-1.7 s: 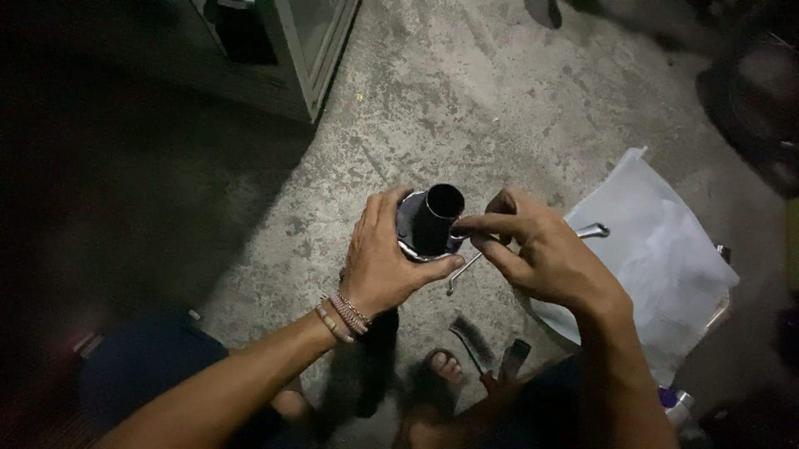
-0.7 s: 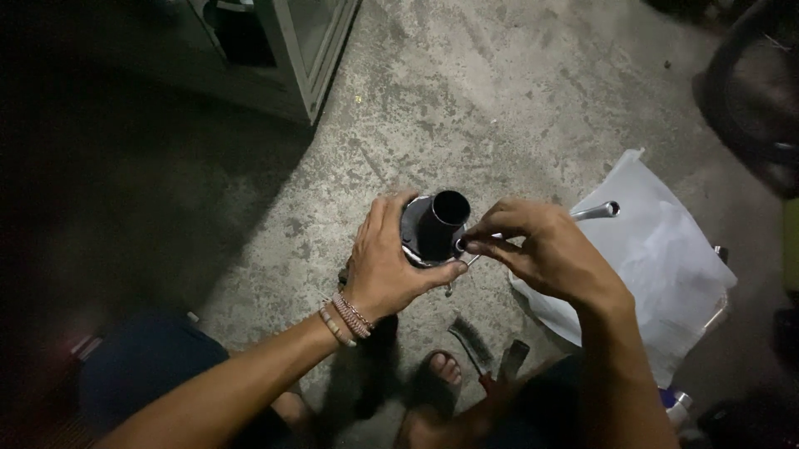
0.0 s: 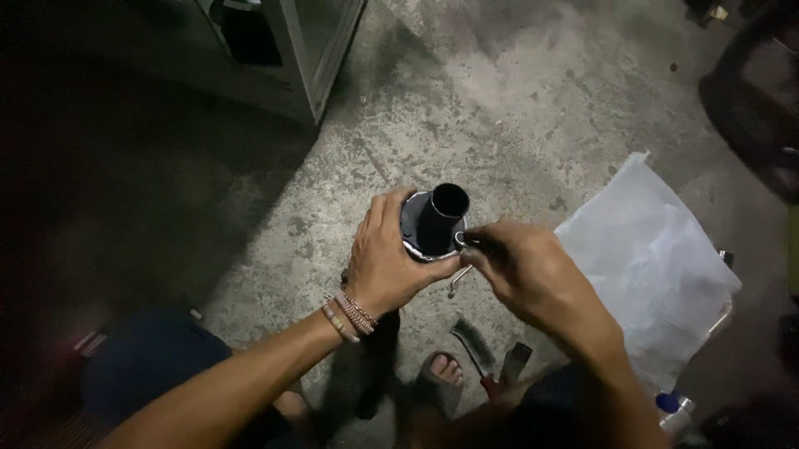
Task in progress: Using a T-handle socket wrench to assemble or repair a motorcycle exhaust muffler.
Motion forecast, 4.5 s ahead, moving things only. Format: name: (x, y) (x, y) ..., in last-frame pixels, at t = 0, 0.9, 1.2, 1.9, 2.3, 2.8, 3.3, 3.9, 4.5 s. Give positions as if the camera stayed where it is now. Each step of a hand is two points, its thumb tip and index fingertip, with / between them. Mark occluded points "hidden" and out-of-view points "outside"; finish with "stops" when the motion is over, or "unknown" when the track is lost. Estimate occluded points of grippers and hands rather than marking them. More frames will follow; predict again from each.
silver offset ring wrench: (524, 267) (530, 216) (520, 271) (546, 227) (539, 224) (549, 250) (562, 259) (546, 267) (538, 252)
right hand: (471, 259)/(468, 243) (473, 251)/(455, 236) (468, 255)/(468, 247) (482, 255)/(470, 236) (486, 253)/(469, 237) (490, 261)/(475, 240) (496, 249)/(486, 230) (479, 254)/(475, 239) (472, 253)/(469, 234)

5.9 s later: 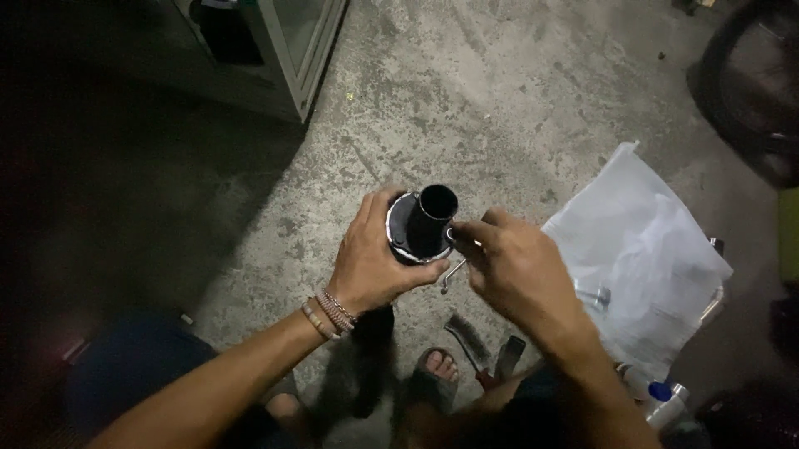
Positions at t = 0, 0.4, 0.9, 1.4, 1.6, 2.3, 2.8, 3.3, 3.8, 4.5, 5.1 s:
silver offset ring wrench: (529, 266) (540, 264) (527, 249) (532, 260) (535, 237) (514, 272) (528, 239) (515, 268) (533, 226) (529, 236) (527, 251)
right hand: (463, 249)/(456, 240) (482, 246)/(465, 236) (464, 242)/(451, 239) (487, 247)/(469, 221) (482, 241)/(464, 223) (456, 248)/(451, 245) (469, 241)/(453, 239) (455, 248)/(454, 240) (480, 238)/(462, 229) (462, 241)/(454, 246) (467, 240)/(448, 238)

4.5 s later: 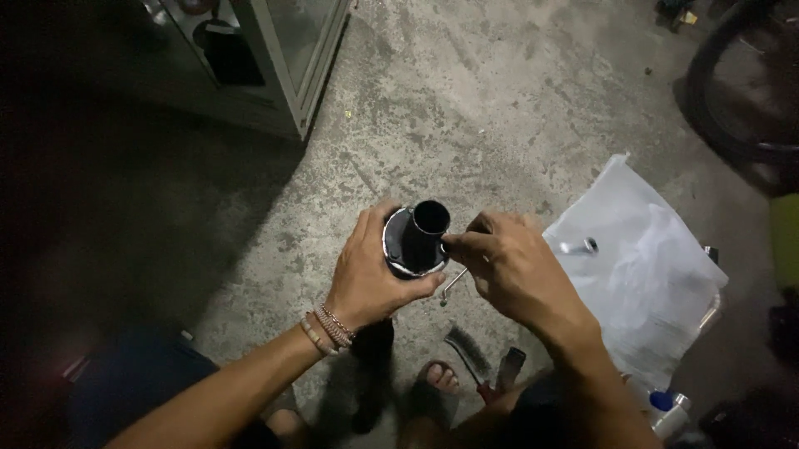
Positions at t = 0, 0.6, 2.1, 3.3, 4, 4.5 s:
silver offset ring wrench: (522, 247) (520, 262) (512, 218) (521, 243) (525, 229) (515, 217)

